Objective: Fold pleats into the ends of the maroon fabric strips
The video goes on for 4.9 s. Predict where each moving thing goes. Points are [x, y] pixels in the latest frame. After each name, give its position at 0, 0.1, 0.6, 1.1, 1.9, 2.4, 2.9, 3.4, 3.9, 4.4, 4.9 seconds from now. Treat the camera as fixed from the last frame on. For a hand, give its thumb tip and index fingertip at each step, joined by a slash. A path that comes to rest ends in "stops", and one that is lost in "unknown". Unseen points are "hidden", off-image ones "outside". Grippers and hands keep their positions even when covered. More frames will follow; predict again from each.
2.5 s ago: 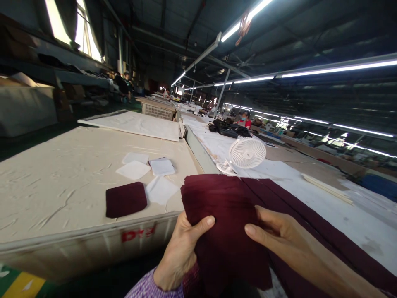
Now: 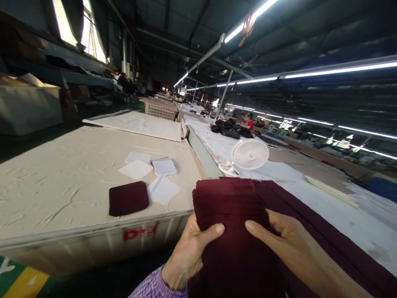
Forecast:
left hand: [225, 227]/[223, 212] [222, 222]/[221, 210] [199, 199]/[217, 196] [226, 223]/[224, 212] [228, 228]/[229, 217] [219, 218]/[217, 208] [225, 227]/[222, 210] [229, 233]/[229, 214] [226, 227]/[223, 213] [228, 229]/[225, 213] [231, 229]/[228, 213]
right hand: [244, 223]/[234, 212] [244, 222]/[234, 212] [243, 226]/[240, 228] [245, 220]/[240, 207] [244, 230]/[243, 217] [241, 238]/[230, 242] [244, 223]/[235, 221] [248, 219]/[245, 194] [243, 224]/[232, 213] [242, 225]/[233, 213] unknown

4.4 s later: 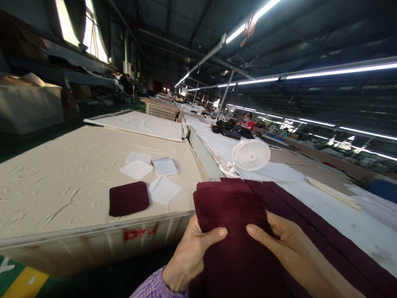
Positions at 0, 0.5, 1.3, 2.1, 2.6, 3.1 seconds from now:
left hand: [230, 231]/[226, 215] [233, 231]/[229, 214] [232, 233]/[230, 214] [226, 223]/[223, 212] [203, 201]/[214, 199] [202, 201]/[211, 193]

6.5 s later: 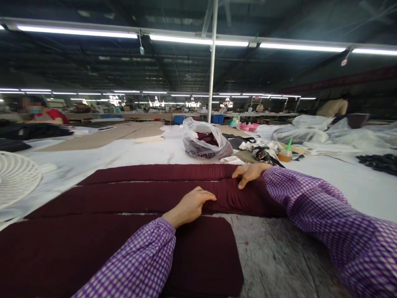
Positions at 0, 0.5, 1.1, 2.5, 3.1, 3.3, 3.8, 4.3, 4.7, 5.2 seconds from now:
left hand: [204, 200]/[220, 200] [204, 204]/[219, 203] [209, 201]/[220, 200] [213, 203]/[224, 200] [216, 206]/[225, 203] [216, 206]/[225, 203] [215, 205]/[225, 203] [216, 206]/[226, 202] [219, 208]/[229, 204] [216, 209]/[230, 203]
right hand: [241, 190]/[235, 188] [241, 190]/[232, 182] [240, 190]/[239, 182] [241, 191]/[236, 183] [240, 189]/[237, 181] [240, 188]/[237, 180] [241, 188]/[238, 181] [235, 190]/[223, 182] [237, 192]/[229, 187] [236, 193]/[225, 185]

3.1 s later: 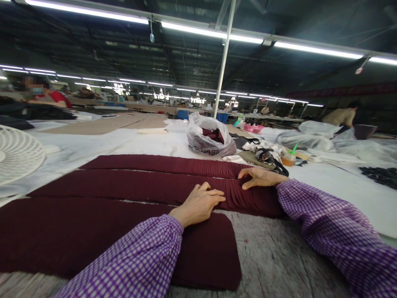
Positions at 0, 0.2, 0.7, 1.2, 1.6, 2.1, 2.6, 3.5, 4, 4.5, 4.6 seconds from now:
right hand: [243, 188]/[239, 180] [242, 186]/[239, 179] [243, 187]/[240, 180] [237, 188]/[225, 179] [239, 191]/[231, 185] [237, 191]/[227, 183] [237, 190]/[226, 181] [244, 187]/[239, 181] [255, 187]/[252, 187] stops

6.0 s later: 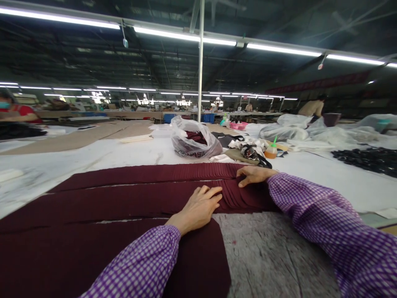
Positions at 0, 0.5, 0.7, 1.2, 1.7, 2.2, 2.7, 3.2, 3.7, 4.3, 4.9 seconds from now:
left hand: [219, 204]/[224, 198] [223, 205]/[227, 198] [224, 205]/[227, 198] [223, 205]/[227, 198] [224, 205]/[227, 194] [224, 205]/[226, 194] [222, 205]/[227, 198] [222, 206]/[229, 195] [222, 207]/[230, 200] stops
right hand: [240, 186]/[238, 182] [240, 186]/[236, 180] [241, 186]/[237, 180] [242, 186]/[237, 181] [242, 185]/[238, 180] [244, 184]/[240, 179] [246, 186]/[242, 181] [248, 187]/[241, 183] [249, 186]/[243, 180] [249, 186]/[244, 180] [252, 185]/[247, 181]

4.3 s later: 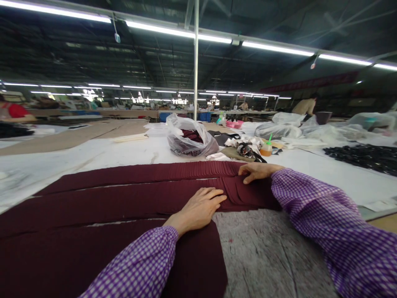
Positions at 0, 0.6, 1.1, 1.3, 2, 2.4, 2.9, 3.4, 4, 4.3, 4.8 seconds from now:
stack of maroon fabric pieces: [247, 193] [248, 193] [248, 193] [245, 193] [247, 193] [247, 194] [252, 194] [252, 194] [254, 194] [254, 193] [256, 181]
left hand: [219, 205]/[228, 199] [219, 205]/[228, 198] [216, 203]/[224, 192] [207, 203]/[213, 193] [185, 201]/[189, 200] [229, 186]/[233, 187] [230, 194]/[231, 193] [230, 194]/[231, 192] [229, 194]/[232, 186] [229, 194]/[236, 185] [229, 194]/[235, 193]
right hand: [246, 183]/[241, 178] [248, 183]/[243, 178] [250, 185]/[245, 179] [250, 185]/[244, 179] [249, 186]/[245, 179] [250, 185]/[245, 179] [251, 184]/[246, 177] [253, 183]/[247, 177] [254, 184]/[248, 177] [253, 183]/[246, 177] [259, 165]/[252, 161]

